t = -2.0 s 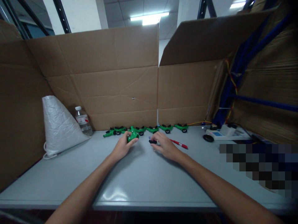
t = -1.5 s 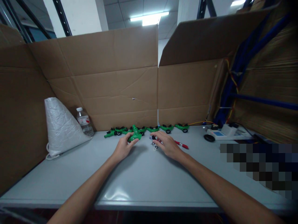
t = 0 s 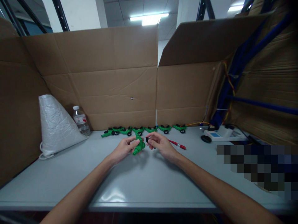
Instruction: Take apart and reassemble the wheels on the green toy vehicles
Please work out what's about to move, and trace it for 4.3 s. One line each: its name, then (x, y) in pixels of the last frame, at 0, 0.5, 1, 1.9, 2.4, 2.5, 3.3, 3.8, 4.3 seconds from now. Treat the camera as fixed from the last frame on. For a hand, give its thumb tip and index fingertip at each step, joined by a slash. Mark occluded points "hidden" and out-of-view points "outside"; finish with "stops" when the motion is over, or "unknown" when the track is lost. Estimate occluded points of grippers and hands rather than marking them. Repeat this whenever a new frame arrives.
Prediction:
small black toy wheel: (147, 139) (146, 141) (147, 141) (146, 143) (145, 143) (146, 144) (143, 147) hidden hidden
right hand: (148, 141)/(147, 138) (147, 143)/(145, 139) (148, 141)/(144, 139) (145, 146)/(146, 141) (146, 143)/(147, 143) (145, 143)/(148, 143) (145, 147)/(143, 150) (146, 147)/(147, 149) (146, 140)/(149, 147)

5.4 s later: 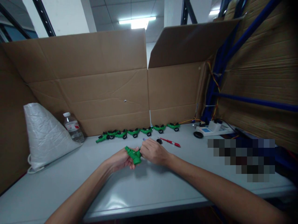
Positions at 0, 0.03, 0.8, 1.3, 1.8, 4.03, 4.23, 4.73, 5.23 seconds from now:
green toy vehicle body: (135, 156) (135, 156) (138, 149) (140, 146) (136, 151) (142, 142) (139, 148) (140, 146) (140, 143)
small black toy wheel: (141, 154) (141, 154) (143, 148) (144, 144) hidden hidden hidden hidden (144, 143)
left hand: (140, 148)/(140, 159) (140, 148)/(140, 158) (137, 143)/(145, 148) (143, 152)/(140, 136) (136, 142)/(142, 156) (145, 145)/(146, 142) (139, 140)/(144, 150) (141, 142)/(145, 150) (143, 148)/(141, 134)
right hand: (140, 153)/(143, 154) (140, 153)/(143, 154) (142, 145)/(145, 147) (144, 139)/(144, 146) (141, 149)/(143, 150) (146, 138)/(145, 143) (142, 143)/(143, 145) (143, 140)/(144, 143) (144, 137)/(144, 144)

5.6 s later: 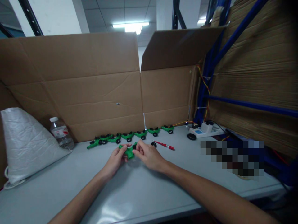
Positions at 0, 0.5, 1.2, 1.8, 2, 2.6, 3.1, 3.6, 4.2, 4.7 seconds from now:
green toy vehicle body: (129, 152) (130, 159) (132, 159) (131, 162) (131, 163) (139, 162) (141, 164) (142, 164) (141, 167) (143, 167)
small black toy wheel: (135, 147) (134, 154) (133, 152) (131, 155) (131, 155) (133, 160) (135, 161) (136, 161) hidden hidden
left hand: (128, 146)/(131, 145) (130, 153)/(129, 157) (130, 155)/(131, 158) (127, 152)/(132, 147) (128, 155)/(134, 152) (133, 161)/(133, 161) (134, 163)/(134, 163) (135, 165)/(135, 162) (136, 165)/(133, 164) (136, 164)/(133, 164)
right hand: (134, 151)/(138, 152) (140, 147)/(140, 146) (143, 152)/(142, 154) (144, 150)/(141, 153) (142, 152)/(141, 155) (142, 155)/(142, 155) (143, 154)/(142, 155) (139, 149)/(139, 151) (134, 160)/(135, 162) (135, 159)/(135, 160)

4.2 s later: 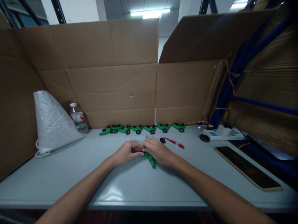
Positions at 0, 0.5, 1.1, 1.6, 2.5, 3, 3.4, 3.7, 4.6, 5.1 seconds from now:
small purple-handled screwdriver: (148, 137) (148, 137) (148, 137) (148, 137) (148, 137) (148, 137) (148, 137) (148, 137) (148, 137) (155, 132)
right hand: (143, 149)/(143, 152) (144, 149)/(144, 150) (144, 149)/(144, 151) (143, 150)/(144, 152) (144, 149)/(144, 152) (144, 150)/(145, 151) (160, 132)/(160, 133) (161, 133)/(162, 135) (157, 139)/(153, 138) (159, 134)/(154, 131)

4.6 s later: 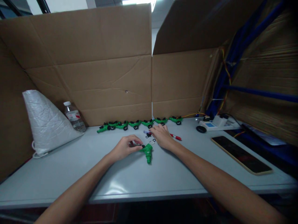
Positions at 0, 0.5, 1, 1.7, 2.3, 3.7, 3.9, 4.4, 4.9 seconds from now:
small purple-handled screwdriver: (147, 133) (151, 126) (149, 126) (144, 128) (139, 131) (147, 127) (147, 128) (148, 126) (151, 127)
right hand: (154, 133)/(150, 133) (155, 129)/(151, 126) (150, 129)/(148, 125) (144, 134)/(144, 127) (142, 136)/(141, 130) (142, 129)/(138, 130) (139, 132)/(140, 132) (141, 130)/(142, 130) (140, 130)/(143, 129)

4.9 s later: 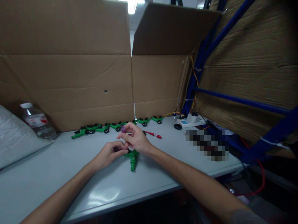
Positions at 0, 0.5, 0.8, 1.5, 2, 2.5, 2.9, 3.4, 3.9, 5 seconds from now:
right hand: (120, 134)/(124, 132) (119, 137)/(122, 134) (121, 132)/(118, 134) (118, 139)/(121, 137) (118, 140)/(123, 136) (118, 139)/(121, 136) (123, 133)/(121, 135) (123, 134)/(122, 135) (122, 135)/(123, 136) (118, 139)/(124, 136)

